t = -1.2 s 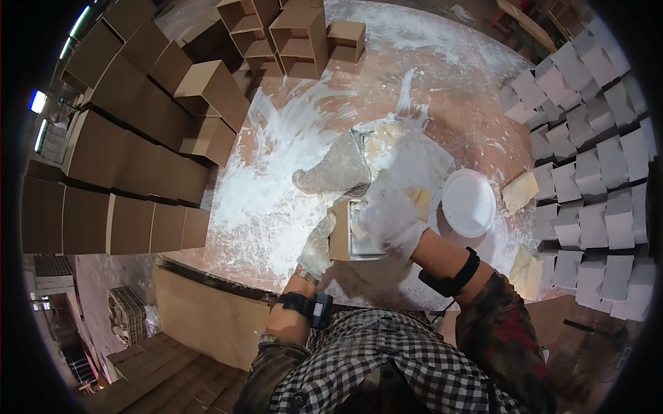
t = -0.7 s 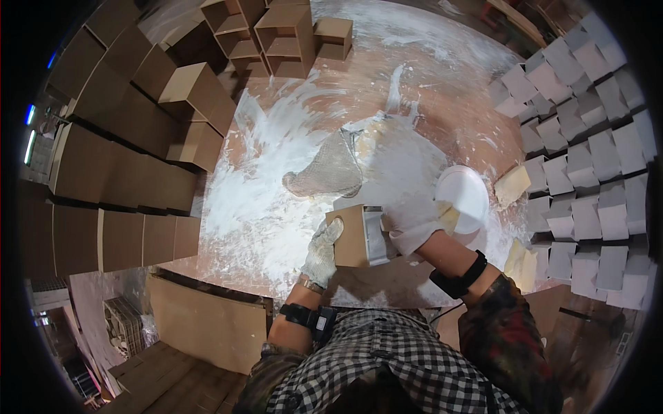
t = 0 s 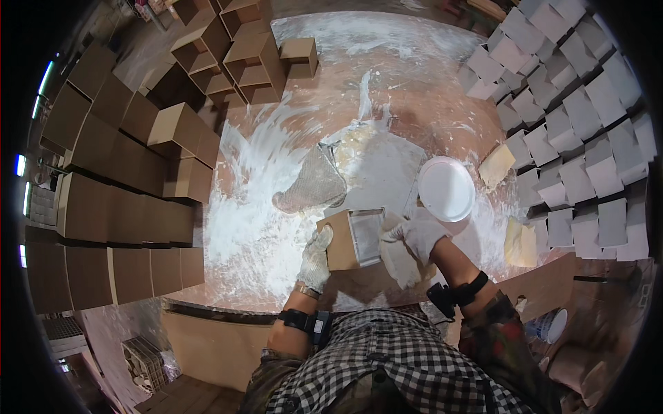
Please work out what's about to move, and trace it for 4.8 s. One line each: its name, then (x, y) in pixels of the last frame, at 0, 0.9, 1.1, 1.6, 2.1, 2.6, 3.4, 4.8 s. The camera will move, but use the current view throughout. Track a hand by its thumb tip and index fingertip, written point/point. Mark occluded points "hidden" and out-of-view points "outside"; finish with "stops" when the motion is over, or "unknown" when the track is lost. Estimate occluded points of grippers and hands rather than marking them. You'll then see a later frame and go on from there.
brown cardboard box with white lining: (352, 239) (348, 240) (349, 239) (344, 242) (357, 237) (349, 235) (355, 233) (372, 230)
glue-stained yellowish wiping cloth: (399, 254) (376, 238) (375, 238) (358, 237) (395, 230) (351, 253) (360, 279) (431, 248)
left hand: (326, 229)/(333, 225) (330, 229)/(338, 224) (333, 228)/(341, 223) (328, 230)/(344, 227) (331, 226)/(341, 221) (328, 229)/(337, 223) (327, 225)/(339, 221) (345, 211)/(355, 211)
right hand: (387, 242)/(392, 235) (369, 223)/(371, 218) (371, 217)/(370, 213) (369, 247)/(360, 239) (399, 213)/(396, 204) (362, 257)/(356, 250) (368, 282)/(361, 268) (432, 255)/(434, 235)

